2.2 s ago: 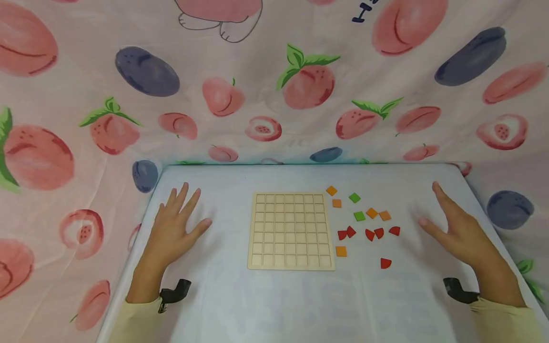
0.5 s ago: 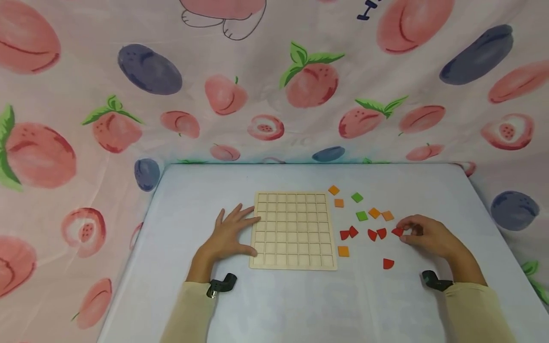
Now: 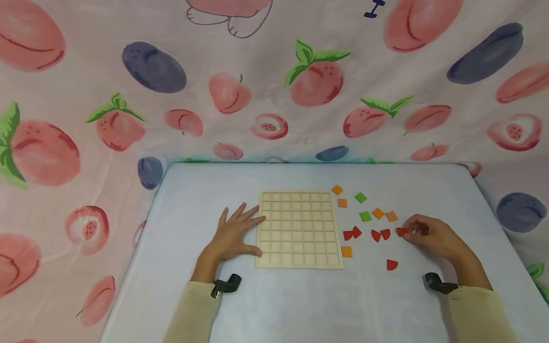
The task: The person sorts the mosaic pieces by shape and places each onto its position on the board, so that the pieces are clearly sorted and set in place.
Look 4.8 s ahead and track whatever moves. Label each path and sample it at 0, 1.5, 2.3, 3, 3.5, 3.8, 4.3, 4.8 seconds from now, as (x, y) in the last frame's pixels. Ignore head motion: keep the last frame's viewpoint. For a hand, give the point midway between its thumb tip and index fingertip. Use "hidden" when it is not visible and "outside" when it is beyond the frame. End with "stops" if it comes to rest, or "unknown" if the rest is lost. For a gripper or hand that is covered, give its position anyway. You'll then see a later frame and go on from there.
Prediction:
red quarter-circle tile: (401, 232) (339, 214) (287, 213) (269, 213) stops
right hand: (403, 232) (341, 211) (290, 210) (272, 210) stops

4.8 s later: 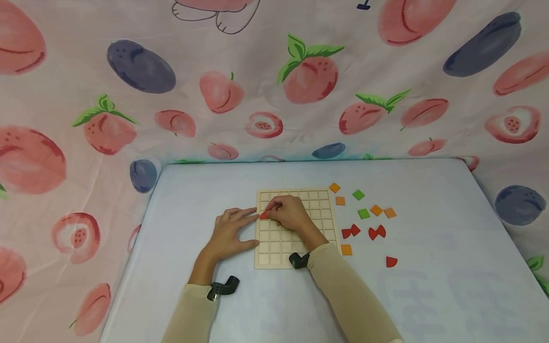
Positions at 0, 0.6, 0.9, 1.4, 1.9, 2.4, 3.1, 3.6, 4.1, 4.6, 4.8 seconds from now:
red quarter-circle tile: (355, 230) (355, 230) (355, 230) (355, 230) (355, 230) (354, 230) (355, 229) (355, 228) (335, 220) (312, 218) (303, 218)
right hand: (268, 212) (278, 213) (293, 211) (327, 217) (352, 222) (356, 227) (357, 228) (360, 226) (341, 218) (318, 214) (309, 214)

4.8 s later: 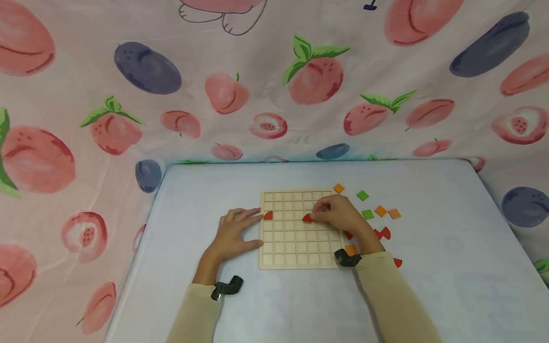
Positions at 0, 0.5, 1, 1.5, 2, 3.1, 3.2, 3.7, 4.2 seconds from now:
red quarter-circle tile: (307, 218) (293, 215) (280, 214) stops
right hand: (313, 215) (299, 213) (284, 212) (284, 212) (283, 212) (283, 212) (283, 212) (287, 213) (309, 216)

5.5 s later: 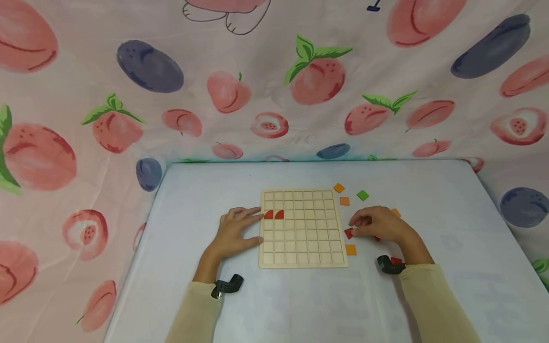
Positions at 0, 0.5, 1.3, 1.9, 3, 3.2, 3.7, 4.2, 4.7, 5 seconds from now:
red quarter-circle tile: (349, 232) (349, 232) (351, 231) (352, 218) (298, 214) (293, 210) (291, 212) stops
right hand: (352, 229) (353, 231) (354, 233) (350, 220) (302, 212) (296, 208) (293, 209) stops

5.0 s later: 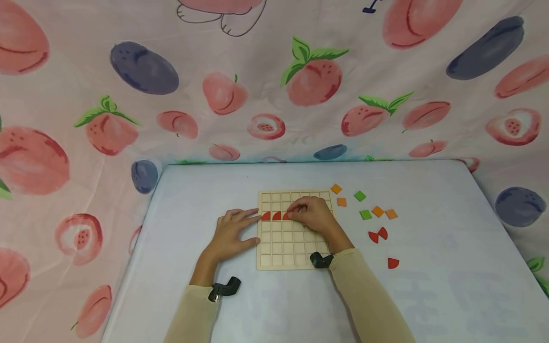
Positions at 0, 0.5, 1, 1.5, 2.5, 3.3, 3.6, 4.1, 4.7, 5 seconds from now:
red quarter-circle tile: (373, 236) (373, 236) (373, 236) (373, 236) (373, 236) (372, 234) (371, 233) (359, 226) (330, 221) (318, 218)
right hand: (289, 213) (289, 213) (290, 214) (303, 214) (372, 227) (371, 236) (369, 234) (355, 226) (332, 219) (321, 216)

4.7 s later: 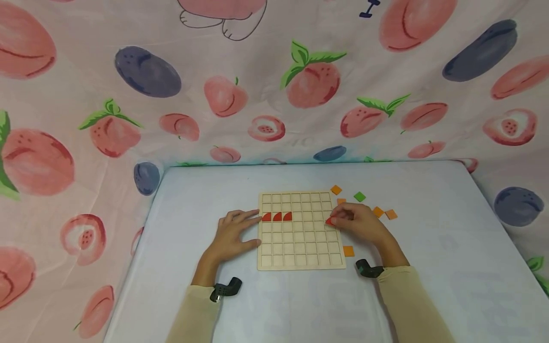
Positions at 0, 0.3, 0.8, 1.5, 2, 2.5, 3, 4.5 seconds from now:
red quarter-circle tile: (330, 221) (318, 218) (303, 216) (299, 214) stops
right hand: (332, 219) (321, 216) (305, 213) (301, 210) (301, 210) (300, 212) (301, 213) (315, 211)

